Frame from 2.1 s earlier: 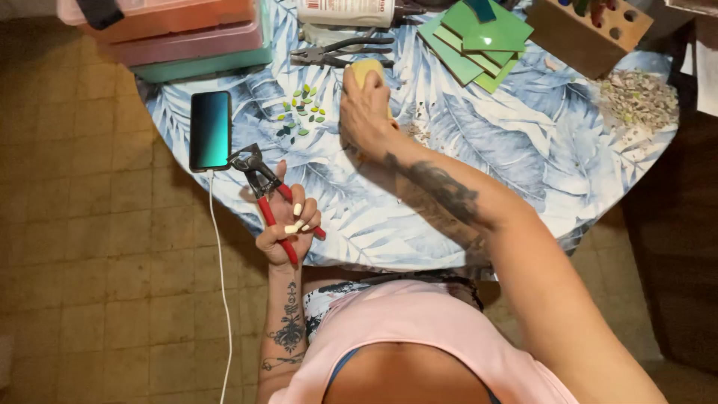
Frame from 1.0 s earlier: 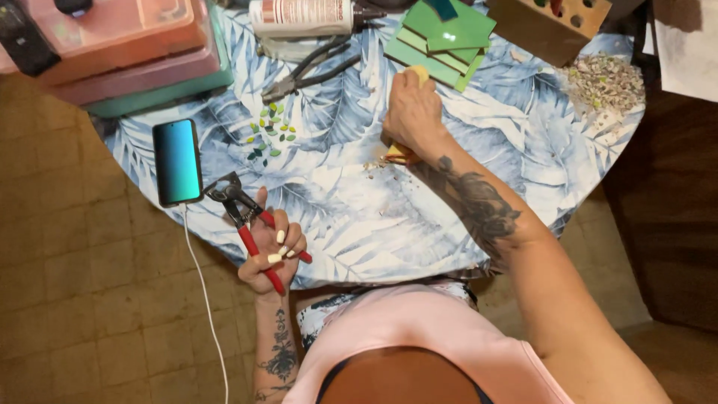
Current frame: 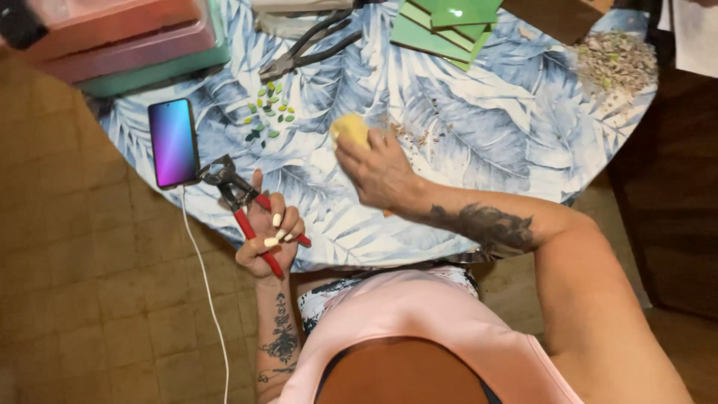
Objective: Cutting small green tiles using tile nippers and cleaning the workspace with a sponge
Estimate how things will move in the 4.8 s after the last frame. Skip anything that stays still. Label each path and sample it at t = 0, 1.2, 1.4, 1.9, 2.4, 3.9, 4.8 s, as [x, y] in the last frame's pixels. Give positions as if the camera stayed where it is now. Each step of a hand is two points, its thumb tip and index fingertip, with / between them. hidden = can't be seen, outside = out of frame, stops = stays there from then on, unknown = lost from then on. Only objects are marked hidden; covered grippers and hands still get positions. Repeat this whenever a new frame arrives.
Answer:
red-handled tile nippers: [243, 200] [246, 199] [247, 199] [251, 197] [261, 191] [267, 186] [264, 183]
yellow cleaning cloth: [359, 146] [556, 67] [554, 75] [361, 210] [539, 108] [555, 61] [551, 97]
left hand: [275, 246]/[256, 169] [276, 238]/[265, 171] [277, 238]/[266, 171] [279, 243]/[264, 164] [285, 239]/[274, 158] [288, 225]/[285, 159] [285, 221]/[279, 156]
right hand: [349, 168]/[336, 149] [531, 92]/[536, 56] [526, 106]/[530, 72] [351, 235]/[336, 227] [538, 130]/[521, 117] [524, 70]/[546, 65] [542, 116]/[532, 99]

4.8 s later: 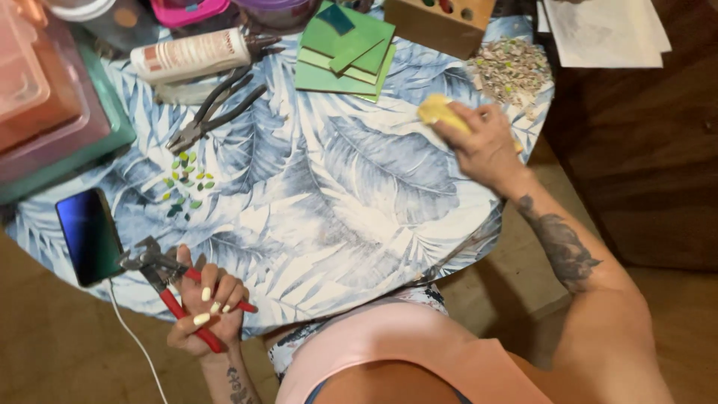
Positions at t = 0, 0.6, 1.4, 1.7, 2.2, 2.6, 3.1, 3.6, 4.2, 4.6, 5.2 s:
red-handled tile nippers: [172, 281] [168, 284] [168, 285] [167, 286] [160, 295] [162, 296] [137, 376] [141, 365] [243, 230] [289, 188] [337, 142]
yellow cleaning cloth: [453, 120] [476, 99] [493, 102] [478, 101] [246, 253] [383, 122] [433, 113] [261, 246] [476, 92] [506, 92] [506, 92]
left hand: [203, 314]/[185, 246] [186, 324]/[174, 255] [191, 331]/[174, 258] [193, 332]/[173, 259] [190, 343]/[159, 265] [194, 346]/[160, 266] outside/[136, 358] outside/[138, 342] [259, 273]/[238, 209] [306, 238]/[265, 166] [329, 228]/[295, 162]
right hand: [451, 138]/[437, 126] [492, 130]/[465, 100] [514, 125]/[495, 103] [499, 133]/[475, 98] [240, 282]/[222, 278] [387, 147]/[360, 132] [433, 155]/[408, 126] [260, 268]/[236, 268] [481, 123]/[457, 99] [403, 149]/[396, 119] [313, 167]/[305, 149]

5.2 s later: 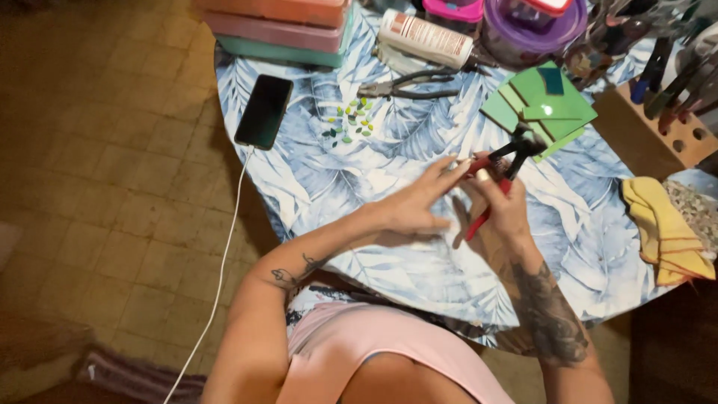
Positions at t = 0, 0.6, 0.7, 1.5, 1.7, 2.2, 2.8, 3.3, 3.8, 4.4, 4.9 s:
red-handled tile nippers: [501, 168] [530, 208] [529, 207] [524, 203] [525, 204] [526, 203] [533, 202] stops
left hand: [449, 228]/[468, 159] [361, 152]/[384, 158] [340, 132]/[339, 117] [351, 137]/[350, 117] [362, 145]/[355, 125] [338, 117]/[340, 103] [357, 106]/[352, 105] [382, 123]/[386, 113] [502, 112]/[503, 97] [498, 90]/[495, 84] [506, 90]/[491, 79]
right hand: [476, 173]/[476, 156] [512, 218]/[532, 188] [510, 217]/[529, 188] [509, 213]/[528, 186] [509, 213]/[527, 187] [511, 212]/[529, 186] [513, 211]/[535, 184] [515, 208]/[537, 184] [523, 125]/[584, 81] [530, 121]/[577, 90] [533, 122]/[581, 90]

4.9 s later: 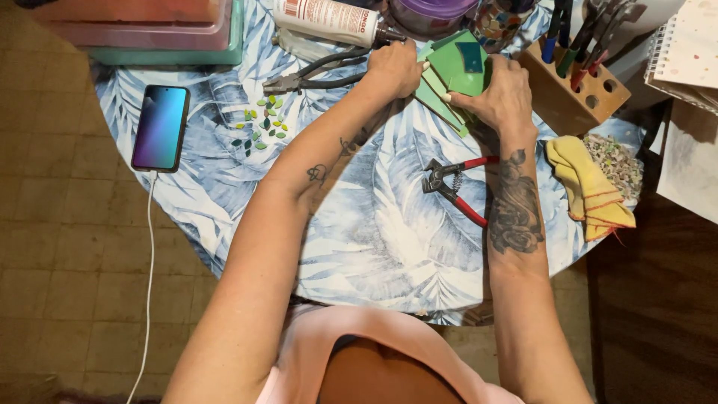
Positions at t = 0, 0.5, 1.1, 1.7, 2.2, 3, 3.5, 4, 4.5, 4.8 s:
red-handled tile nippers: [457, 181] [457, 181] [457, 181] [457, 181] [457, 181] [457, 181] [457, 181] [454, 189] [492, 162] [440, 184]
stack of green tiles: [454, 74] [455, 76] [450, 80] [448, 84] [453, 92] [460, 84] stops
light green tile strip: hidden hidden hidden [468, 49] [473, 49] [489, 33] [430, 130] [354, 159] [350, 163] [341, 155]
left hand: [424, 63]/[408, 52] [437, 77]/[410, 55] [421, 122]/[395, 88] [429, 115]/[410, 128] [433, 135]/[401, 137] [445, 126]/[412, 113] [419, 160]/[429, 134] [345, 160]/[359, 152] [343, 163]/[336, 156] [337, 154]/[329, 145]
right hand: [452, 96]/[494, 55] [453, 99]/[493, 57] [448, 101]/[486, 59] [454, 103]/[479, 69] [497, 74]/[505, 74] [515, 40]/[514, 37] [469, 146]/[463, 131] [445, 220]/[475, 212] [526, 185]/[521, 196] [433, 200]/[436, 184]

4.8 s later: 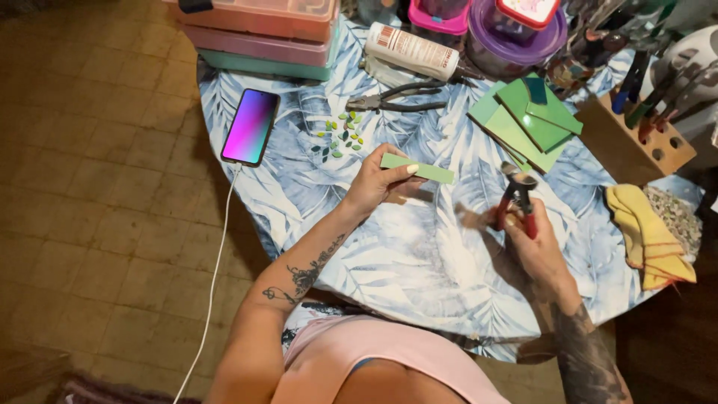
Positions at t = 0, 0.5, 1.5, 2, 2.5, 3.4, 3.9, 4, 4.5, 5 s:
red-handled tile nippers: [517, 204] [479, 173] [481, 181] [482, 182] [484, 189] [484, 189] [480, 189] [480, 190] [482, 197] [534, 175]
light green tile strip: [417, 168] [408, 166] [409, 171] [410, 171] [408, 172] [414, 173] [413, 174] [414, 175] [413, 171] [418, 151]
left hand: [416, 166]/[407, 158] [407, 166]/[399, 155] [410, 170]/[403, 161] [410, 171]/[404, 163] [413, 176]/[406, 167] [419, 171]/[415, 165] [419, 171]/[414, 166] [419, 172]/[415, 167] [422, 173]/[418, 166] [441, 146]/[454, 122]
right hand: [505, 220]/[508, 205] [497, 197]/[489, 169] [500, 206]/[491, 176] [501, 206]/[492, 177] [499, 206]/[500, 193] [493, 213]/[490, 185] [488, 213]/[485, 186] [489, 213]/[485, 188] [493, 208]/[499, 198] [528, 196]/[536, 186]

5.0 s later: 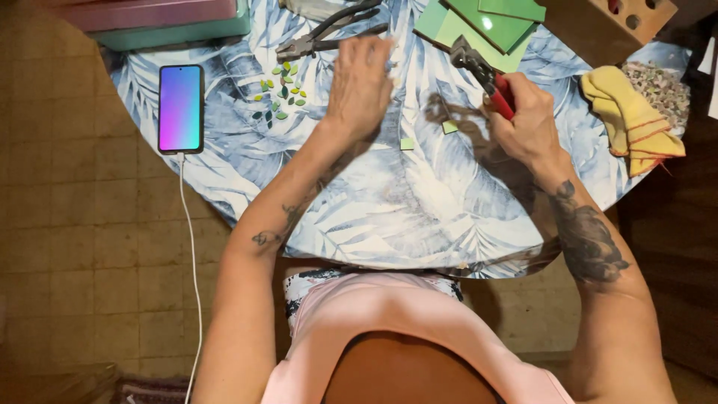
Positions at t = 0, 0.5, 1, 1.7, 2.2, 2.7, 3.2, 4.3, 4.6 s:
red-handled tile nippers: [489, 81] [481, 35] [444, 85] [438, 92] [433, 95] [441, 96] [435, 96] [429, 103] [431, 102]
light green tile strip: [365, 86] [365, 62] stops
small light green tile piece: [406, 144] [392, 111] [377, 76] [393, 79] [388, 84] [396, 98] [395, 88] [384, 91] [384, 89]
left hand: [385, 75]/[391, 41] [394, 134]/[409, 125] [365, 67]/[367, 57] [386, 73]/[386, 64] [382, 79]/[382, 70] [394, 99]/[397, 98] [393, 82]/[399, 89] [371, 85]/[374, 99] [374, 86]/[371, 102]
right hand: [491, 106]/[498, 92] [468, 57]/[474, 61] [453, 105]/[448, 78] [448, 118]/[444, 80] [448, 120]/[440, 84] [453, 104]/[453, 74] [448, 111]/[447, 80] [443, 127]/[427, 90] [446, 126]/[429, 89]

